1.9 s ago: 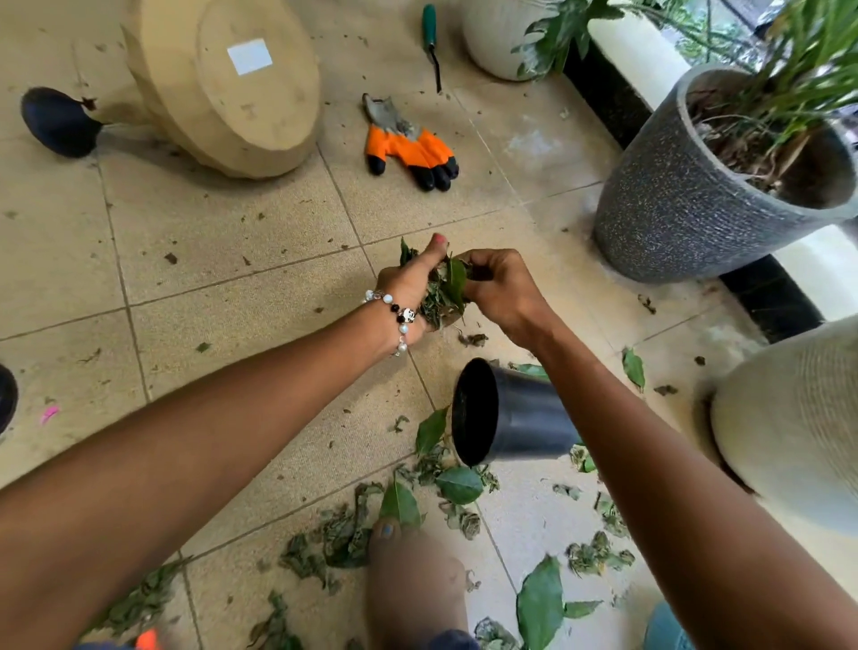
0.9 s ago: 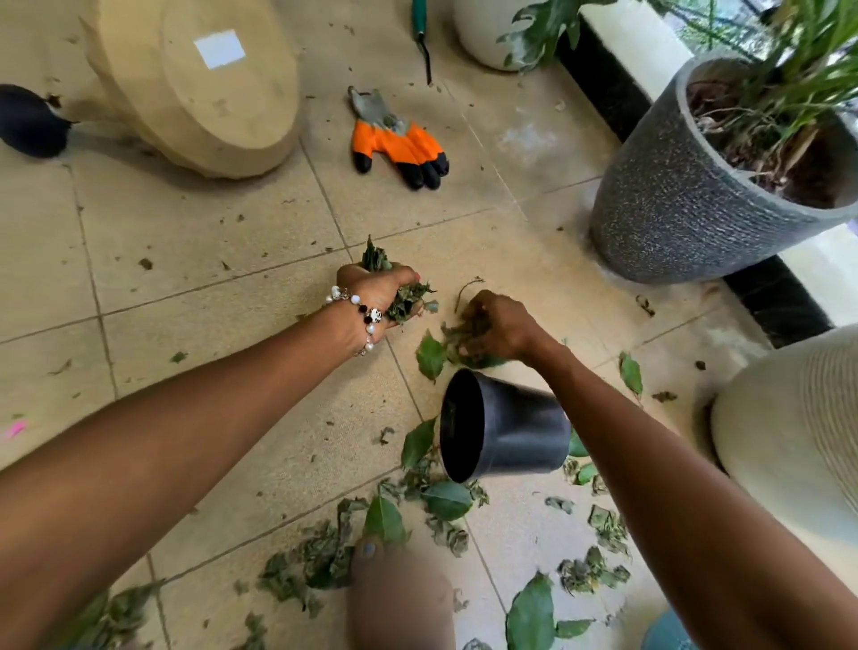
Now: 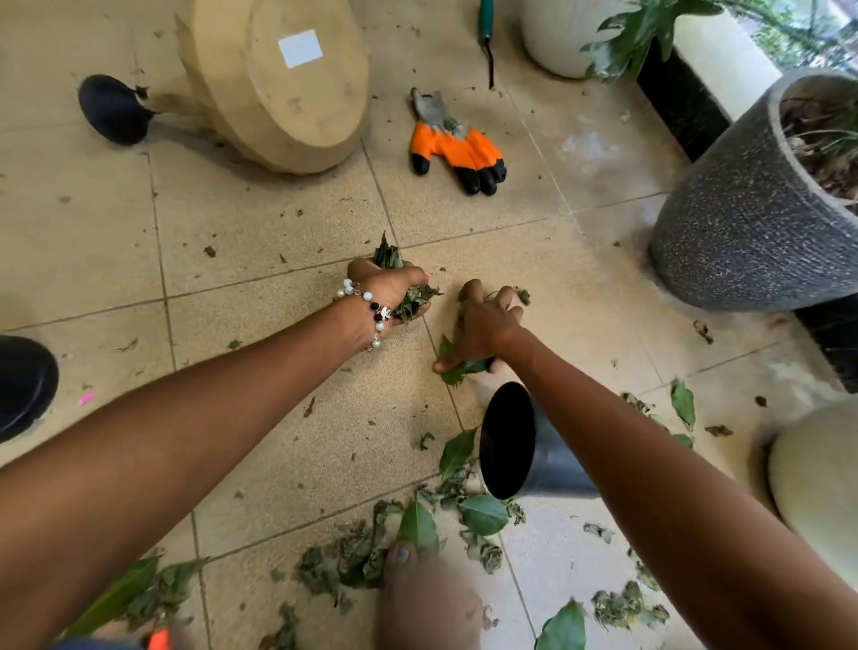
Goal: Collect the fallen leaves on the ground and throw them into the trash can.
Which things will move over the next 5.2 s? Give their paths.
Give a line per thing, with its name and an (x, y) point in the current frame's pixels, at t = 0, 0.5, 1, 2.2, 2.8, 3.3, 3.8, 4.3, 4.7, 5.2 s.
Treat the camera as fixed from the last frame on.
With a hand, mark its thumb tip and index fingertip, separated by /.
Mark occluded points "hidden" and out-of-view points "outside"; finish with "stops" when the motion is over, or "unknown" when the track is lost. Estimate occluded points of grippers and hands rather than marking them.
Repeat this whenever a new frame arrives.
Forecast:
bunch of green and dried leaves: (406, 285) (399, 290) (398, 289) (426, 277) (702, 26) hidden hidden hidden hidden hidden
small clump of green leaves: (466, 351) (485, 319) (490, 314) (514, 270) hidden hidden hidden hidden hidden hidden
left hand: (430, 281)/(412, 276) (425, 287)/(401, 282) (426, 279)/(394, 282) (447, 266)/(433, 267) (721, 9)/(677, 32) unknown
right hand: (434, 370)/(469, 297) (480, 312)/(482, 298) (464, 339)/(464, 298) (513, 214)/(514, 237) outside unknown

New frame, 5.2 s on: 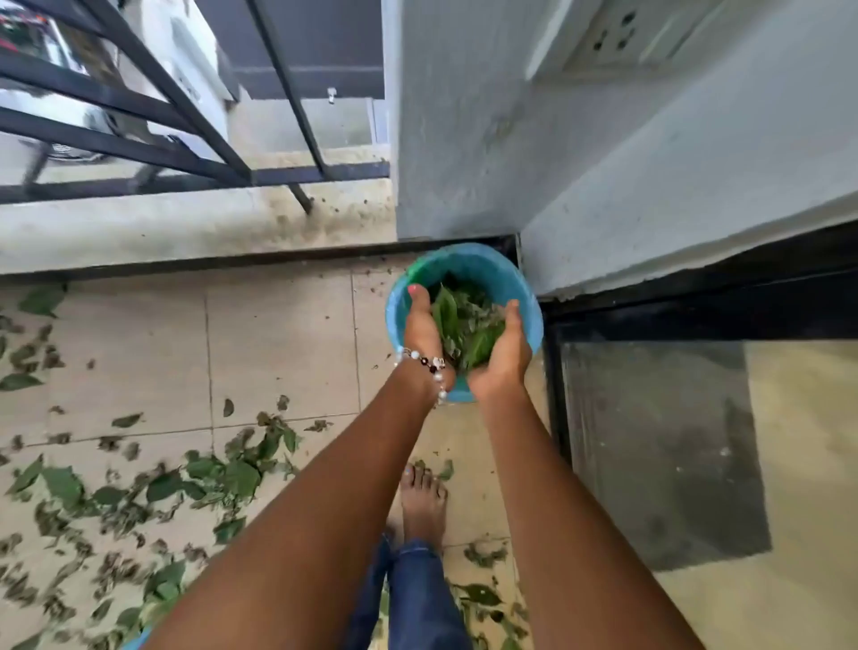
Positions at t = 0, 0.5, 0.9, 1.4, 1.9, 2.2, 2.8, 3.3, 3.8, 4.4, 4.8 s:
left hand: (416, 282)/(464, 301) (427, 298)/(441, 318) (273, 338)/(304, 344) unknown
right hand: (502, 297)/(485, 303) (508, 319)/(487, 334) (391, 291)/(378, 321) unknown

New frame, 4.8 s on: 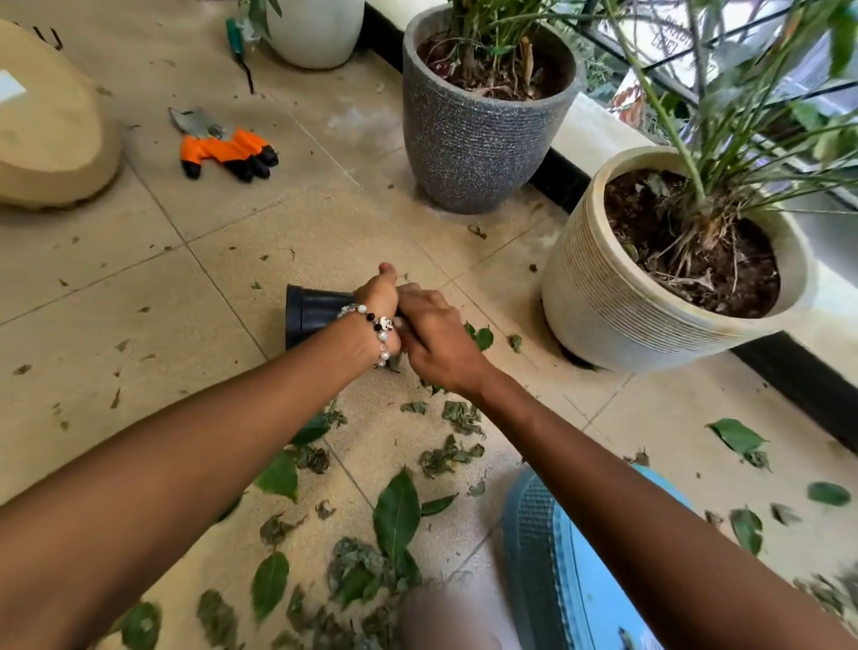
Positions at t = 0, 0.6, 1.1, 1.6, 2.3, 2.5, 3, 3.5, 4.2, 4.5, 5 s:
bunch of green and dried leaves: (397, 311) (356, 282) (332, 276) (386, 288) (321, 268) (323, 275) (368, 327) (383, 363) (412, 374) (401, 360) (377, 364)
left hand: (393, 265)/(421, 294) (368, 231)/(366, 262) (350, 234)/(342, 266) (379, 251)/(395, 293) (330, 227)/(333, 259) (335, 221)/(332, 263) (395, 305)/(397, 329) (397, 347)/(407, 354) (407, 319)/(429, 352) (405, 318)/(417, 343) (378, 308)/(384, 342)
right hand: (398, 323)/(381, 310) (464, 342)/(493, 327) (385, 361)/(377, 341) (394, 286)/(397, 276) (410, 300)/(397, 273) (406, 300)/(405, 300) (447, 346)/(436, 340) (409, 413)/(439, 355) (421, 359)/(408, 352) (442, 362)/(432, 347) (426, 442)/(444, 391)

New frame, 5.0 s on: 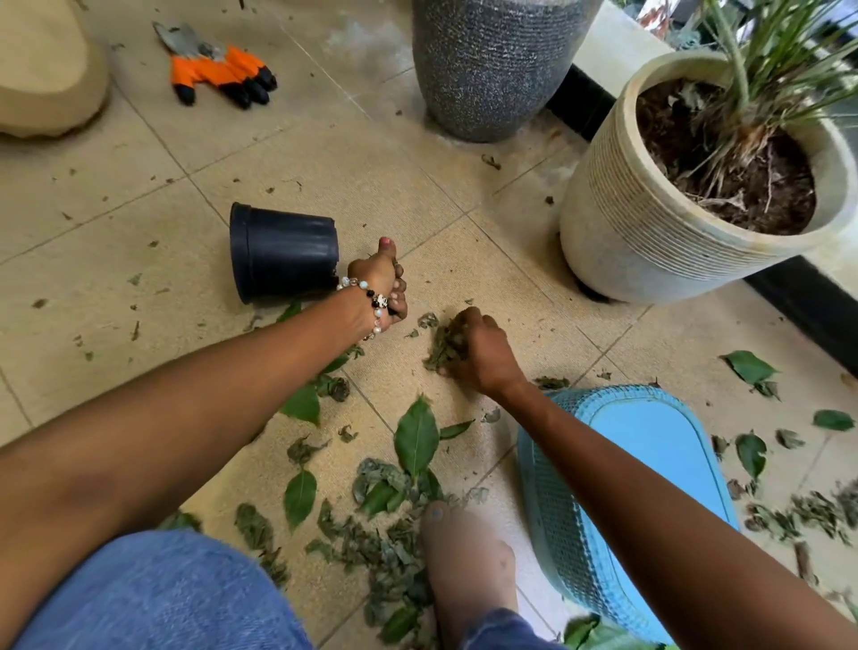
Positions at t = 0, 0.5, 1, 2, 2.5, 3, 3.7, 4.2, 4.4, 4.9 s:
small black plastic pot: (283, 252) (283, 252) (283, 252) (186, 228) (197, 226) stops
bunch of green and dried leaves: (393, 291) (372, 304) (392, 322) (194, 289) (227, 310) (307, 333) (230, 318) (213, 332) (212, 336) (302, 312)
left hand: (391, 238)/(398, 271) (378, 251)/(380, 285) (376, 269)/(395, 296) (178, 237)/(196, 263) (202, 261)/(230, 291) (303, 272)/(333, 292) (223, 285)/(224, 306) (211, 311)/(207, 318) (216, 313)/(214, 325) unknown
right hand: (441, 372)/(458, 323) (422, 346)/(406, 333) (394, 313)/(383, 291) (273, 373)/(272, 301) (315, 356)/(303, 333) (293, 268)/(283, 272) (338, 342)/(361, 291) (260, 356)/(225, 327) (284, 342)/(270, 334) (310, 306)/(293, 290)

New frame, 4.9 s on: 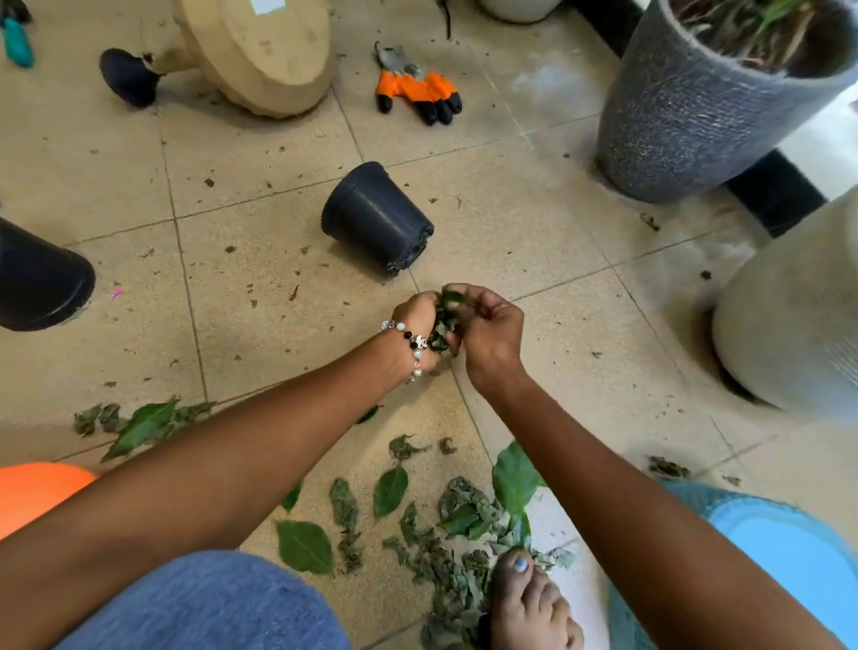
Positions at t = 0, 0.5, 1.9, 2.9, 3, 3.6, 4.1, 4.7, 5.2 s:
right hand: (455, 315)/(447, 296) (481, 311)/(479, 288) unknown

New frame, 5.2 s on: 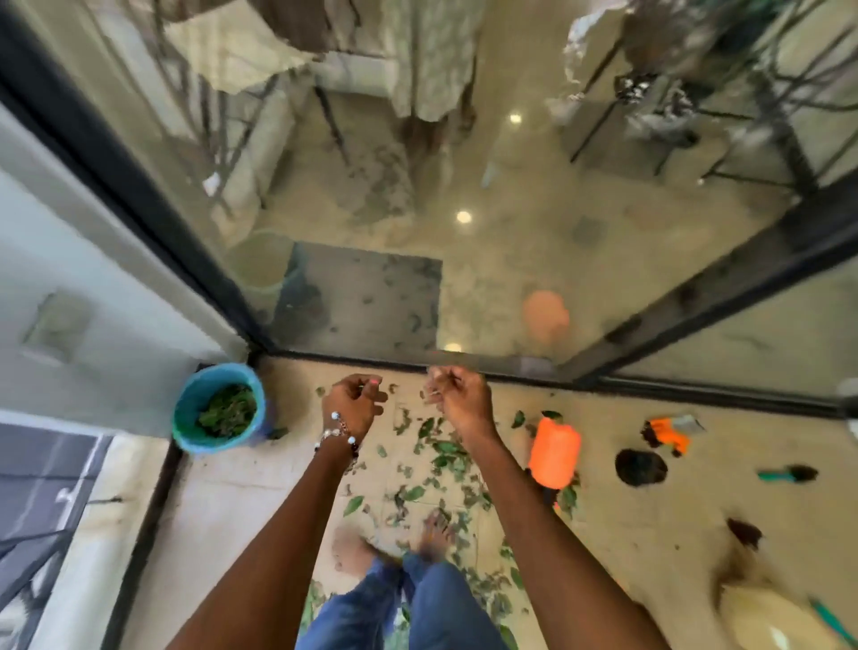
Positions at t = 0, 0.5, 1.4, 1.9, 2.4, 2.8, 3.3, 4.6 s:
bunch of green leaves: hidden (522, 419) (522, 419) (519, 417) (496, 430) (509, 441) (556, 473) (582, 495)
green leaf with dried scraps: hidden (569, 498) (569, 498) (569, 498) (569, 498) (569, 498) (569, 498) (587, 521)
left hand: (370, 382)/(379, 384) (493, 398)/(498, 400) (493, 404)/(499, 406) (487, 417)/(492, 420) (506, 415)/(500, 421) (514, 427)/(516, 438) (573, 461)/(570, 474) (604, 484)/(598, 498)
right hand: (433, 375)/(426, 381) (537, 431)/(530, 435) (518, 435)/(536, 426) (508, 423)/(518, 413) (491, 428)/(494, 425) (500, 447)/(500, 442) (574, 531)/(579, 530) (581, 521)/(586, 519)

